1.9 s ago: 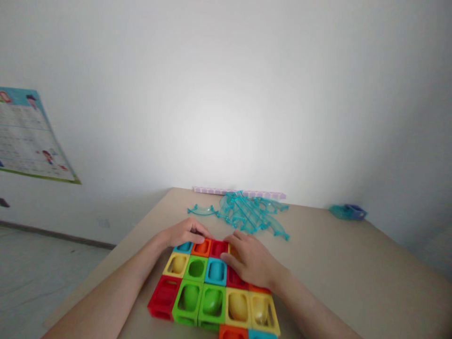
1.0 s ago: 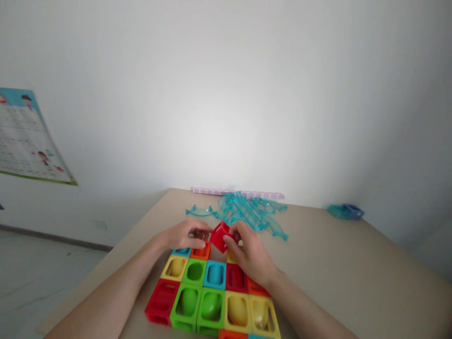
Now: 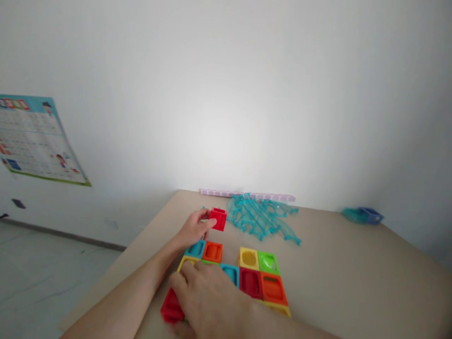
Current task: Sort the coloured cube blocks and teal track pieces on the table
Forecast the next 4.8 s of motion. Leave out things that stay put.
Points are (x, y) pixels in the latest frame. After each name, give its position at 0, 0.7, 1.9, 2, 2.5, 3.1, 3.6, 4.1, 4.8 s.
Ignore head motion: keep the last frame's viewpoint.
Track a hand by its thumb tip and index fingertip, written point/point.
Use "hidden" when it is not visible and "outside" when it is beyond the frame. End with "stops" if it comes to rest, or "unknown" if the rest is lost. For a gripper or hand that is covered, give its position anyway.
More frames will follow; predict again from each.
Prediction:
red cube block: (218, 219) (222, 221) (221, 231) (221, 230) (223, 228) (220, 233) (215, 224) (214, 223) (209, 221)
red cube block: (170, 307) (168, 302) (242, 237) (242, 236) (242, 237) (240, 238) (234, 228) (232, 227) (230, 223)
yellow cube block: (249, 258) (249, 258) (249, 258) (249, 258) (249, 258) (249, 258) (249, 258) (247, 254) (237, 254)
green cube block: (268, 263) (268, 263) (268, 263) (268, 263) (268, 263) (268, 263) (268, 263) (260, 259) (254, 254)
left hand: (216, 219)/(216, 219) (218, 224)/(218, 219) (223, 240)/(221, 227) (224, 239)/(220, 226) (224, 254)/(229, 220) (227, 250)/(225, 227) (225, 238)/(219, 220) (224, 236)/(218, 219) (223, 232)/(214, 215)
right hand: (164, 335)/(178, 293) (179, 290)/(183, 291) (244, 245)/(241, 228) (245, 245)/(242, 229) (245, 245)/(241, 228) (240, 248)/(237, 231) (251, 277)/(241, 251) (248, 269)/(234, 242) (242, 257)/(233, 245)

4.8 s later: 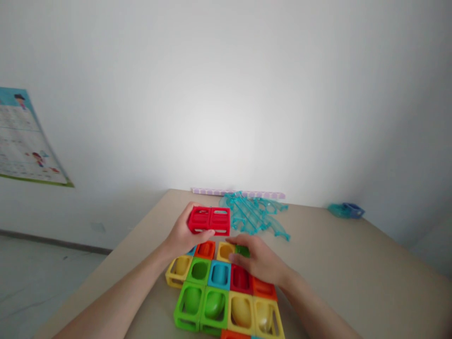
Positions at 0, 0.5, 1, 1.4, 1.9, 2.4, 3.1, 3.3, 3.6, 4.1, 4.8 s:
red cube block: (199, 219) (211, 236) (211, 235) (209, 231) (206, 225) (203, 222) (201, 222) (200, 222) (204, 232) (203, 235) (314, 237)
red cube block: (220, 221) (231, 245) (230, 243) (228, 240) (225, 232) (222, 227) (221, 225) (222, 226) (226, 237) (224, 238) (333, 243)
red cube block: (241, 280) (241, 280) (241, 280) (240, 280) (238, 280) (244, 233) (242, 229) (242, 229) (245, 243) (245, 244) (358, 250)
orange cube block: (264, 287) (264, 287) (264, 287) (264, 287) (265, 298) (261, 285) stops
yellow cube block: (242, 312) (242, 312) (242, 312) (242, 312) (243, 323) stops
green cube block: (243, 250) (244, 256) (244, 260) (252, 261) stops
green cube block: (190, 305) (190, 305) (190, 305) (190, 305) (188, 322) stops
green cube block: (215, 309) (215, 309) (215, 309) (215, 309) (215, 323) stops
left hand: (213, 231)/(204, 213) (219, 255)/(215, 232) (218, 253)/(216, 231) (218, 248)/(213, 227) (216, 239)/(210, 223) (215, 235)/(208, 220) (212, 236)/(203, 216) (211, 238)/(203, 216) (215, 248)/(215, 220) (213, 250)/(215, 227) (217, 249)/(227, 224)
right hand: (232, 255)/(224, 244) (240, 252)/(226, 246) (246, 251)/(230, 255) (242, 287)/(245, 277) (236, 300)/(248, 274) (247, 223)/(259, 238) (235, 235)/(251, 232) (236, 237)/(248, 217) (233, 253)/(232, 230) (236, 252)/(231, 229) (338, 247)/(339, 236)

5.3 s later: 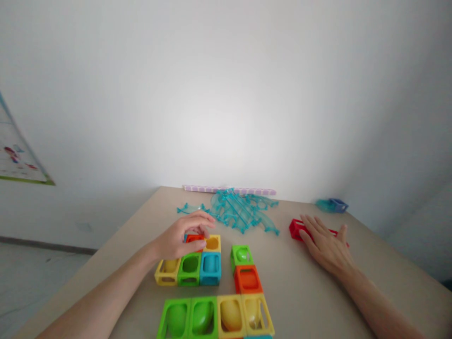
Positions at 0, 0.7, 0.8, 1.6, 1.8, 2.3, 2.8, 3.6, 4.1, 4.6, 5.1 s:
orange cube block: (195, 239) (195, 239) (198, 245) (206, 248) (208, 247) (207, 245) (205, 236) (203, 235) (202, 235) (202, 237) (193, 213)
orange cube block: (247, 280) (247, 280) (252, 281) (246, 273) (242, 276) (242, 276) (242, 276) (223, 258) (223, 257) (228, 230) (209, 231)
orange cube block: (223, 336) (223, 336) (227, 337) (219, 335) (220, 331) (220, 331) (220, 331) (205, 326) stops
blue cube block: (179, 247) (179, 247) (180, 248) (190, 248) (181, 245) stops
blue cube block: (210, 268) (210, 268) (216, 268) (225, 270) (224, 272) (224, 272) (224, 272) (206, 263) stops
blue cube block: (258, 337) (257, 338) (257, 338) (250, 336) (250, 331) (250, 331) (250, 331) (234, 321) (232, 324) stops
yellow cube block: (213, 244) (213, 244) (216, 244) (225, 248) (199, 245) stops
yellow cube block: (167, 270) (167, 270) (174, 269) (182, 267) (183, 267) (183, 267) (183, 267) (162, 271) stops
yellow cube block: (231, 315) (231, 315) (232, 310) (224, 301) (225, 302) (225, 302) (225, 302) (208, 291) (205, 292) stops
yellow cube block: (257, 314) (257, 314) (259, 316) (250, 305) (250, 305) (250, 305) (250, 305) (231, 287) stops
green cube block: (242, 255) (246, 258) (247, 257) (242, 250) (242, 248) (242, 248) (242, 248) (222, 236) (215, 246) stops
green cube block: (189, 269) (189, 269) (195, 268) (203, 269) (204, 269) (204, 269) (204, 269) (185, 266) stops
green cube block: (174, 318) (174, 318) (179, 306) (173, 302) (174, 300) (174, 300) (174, 300) (155, 307) stops
green cube block: (203, 317) (203, 317) (205, 308) (198, 303) (199, 302) (199, 302) (199, 302) (182, 299) stops
left hand: (206, 243)/(216, 230) (197, 222)/(201, 222) (203, 236)/(207, 235) (208, 234)/(212, 235) (205, 229)/(211, 232) (207, 226)/(210, 233) (205, 246)/(203, 231) (205, 245)/(204, 230) (206, 246)/(205, 230) (205, 249)/(204, 233) (196, 216)/(194, 209)
right hand: (308, 230)/(302, 217) (250, 248)/(253, 255) (251, 245)/(255, 253) (245, 245)/(245, 250) (242, 235)/(242, 240) (205, 250)/(211, 245) (238, 253)/(266, 265) (229, 258)/(238, 261) (221, 245)/(238, 250) (236, 221)/(243, 235) (217, 236)/(226, 243)

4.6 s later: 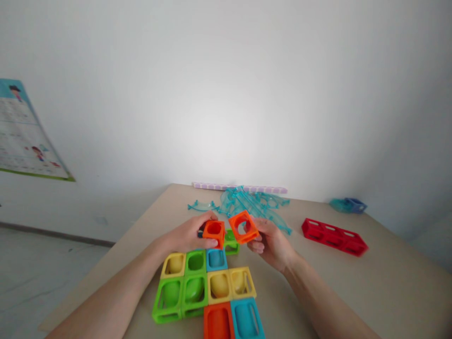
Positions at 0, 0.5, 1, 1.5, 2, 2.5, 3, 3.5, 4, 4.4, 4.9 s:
orange cube block: (214, 234) (205, 210) (209, 217) (202, 213) (208, 221) (208, 221) (202, 214) (199, 211) (202, 217) (202, 221) (202, 222)
orange cube block: (243, 227) (224, 228) (227, 228) (222, 219) (227, 229) (227, 229) (220, 221) (217, 219) (221, 226) stops
orange cube block: (219, 321) (219, 321) (219, 321) (219, 321) (217, 332) (213, 326) (240, 229) (239, 228) (241, 234) (241, 237) (242, 238)
left hand: (218, 245)/(216, 229) (208, 213)/(206, 205) (217, 235)/(217, 205) (213, 229)/(207, 207) (218, 238)/(214, 213) (218, 237)/(214, 213) (211, 228)/(206, 205) (208, 225)/(206, 204) (212, 235)/(210, 206) (211, 241)/(213, 216) (211, 243)/(213, 215)
right hand: (248, 218)/(255, 233) (229, 233)/(238, 240) (229, 230)/(239, 241) (226, 260)/(230, 257) (208, 333)/(215, 324) (224, 311)/(213, 314) (239, 226)/(238, 224) (251, 235)/(241, 214) (228, 241)/(233, 222) (231, 244)/(232, 225) (233, 244)/(233, 223)

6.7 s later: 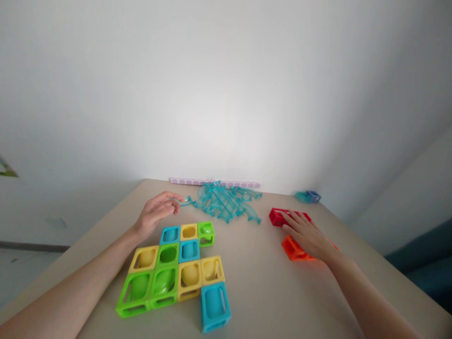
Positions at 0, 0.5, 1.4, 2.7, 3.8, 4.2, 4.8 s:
orange cube block: (292, 249) (289, 243) hidden (282, 237) stops
orange cube block: (309, 255) (307, 251) (301, 241) stops
orange cube block: (332, 249) (332, 247) (317, 244) stops
blue cube block: (170, 234) (170, 234) (169, 235) (172, 224) (169, 230) (171, 228) (181, 221)
blue cube block: (189, 250) (189, 250) (189, 250) (189, 237) (181, 252) (183, 248) (184, 248)
blue cube block: (215, 306) (215, 306) (215, 306) (203, 300) (211, 242) (204, 241) (205, 229)
yellow cube block: (189, 232) (189, 232) (189, 232) (189, 221) (187, 232) (187, 229) (184, 232)
yellow cube block: (144, 259) (144, 259) (144, 259) (149, 239) (142, 244) (143, 245) (143, 248)
yellow cube block: (190, 278) (190, 278) (190, 278) (187, 261) (171, 281) (177, 277) (179, 275)
yellow cube block: (212, 270) (212, 270) (212, 270) hidden (195, 285) (200, 278) (201, 275)
green cube block: (206, 234) (206, 234) (206, 234) (205, 224) (197, 238) hidden hidden
green cube block: (167, 255) (167, 255) (167, 255) (169, 238) (161, 248) stops
green cube block: (135, 293) (135, 293) (135, 293) (139, 266) (124, 273) (127, 273) (129, 275)
green cube block: (164, 285) (164, 285) (164, 285) (164, 263) (148, 277) (152, 275) (155, 275)
left hand: (174, 208)/(180, 199) (175, 209)/(182, 200) (180, 234)/(194, 225) (181, 218)/(185, 216) (181, 222)/(182, 225) (182, 220)/(183, 226) (180, 223)/(185, 219)
right hand: (287, 227)/(280, 215) (287, 222)/(284, 211) (263, 210)/(260, 213) (188, 304)/(193, 294) (212, 243)/(213, 234) (205, 238)/(202, 230) (206, 232)/(211, 220)

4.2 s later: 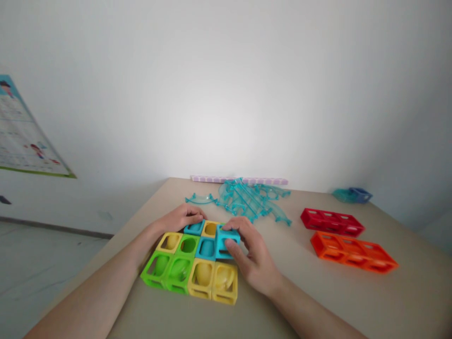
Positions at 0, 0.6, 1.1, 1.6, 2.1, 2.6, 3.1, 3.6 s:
blue cube block: (194, 227) (204, 221) (205, 226) (212, 217) (204, 209) stops
blue cube block: (207, 249) (208, 251) (208, 251) (208, 251) (208, 251) (216, 251) (228, 248) (238, 229)
blue cube block: (228, 243) (229, 230) (227, 233) (231, 228) (222, 218) (222, 221) (221, 216) (222, 216)
yellow cube block: (202, 278) (204, 280) (204, 280) (204, 280) (204, 280) (204, 280) (203, 287) (204, 287)
yellow cube block: (225, 282) (228, 283) (228, 283) (228, 283) (228, 283) (228, 283) (227, 294) (228, 295)
left hand: (204, 219)/(206, 225) (203, 224)/(207, 218) (205, 231)/(204, 222) (212, 237)/(213, 220) (212, 223)/(208, 210) (214, 224)/(210, 211) (212, 219)/(208, 209) (209, 224)/(209, 206)
right hand: (230, 241)/(226, 232) (230, 234)/(235, 221) (220, 242)/(227, 215) (221, 236)/(233, 213) (232, 245)/(223, 236) (226, 259)/(223, 260) (238, 251)/(239, 249) (246, 226)/(248, 225)

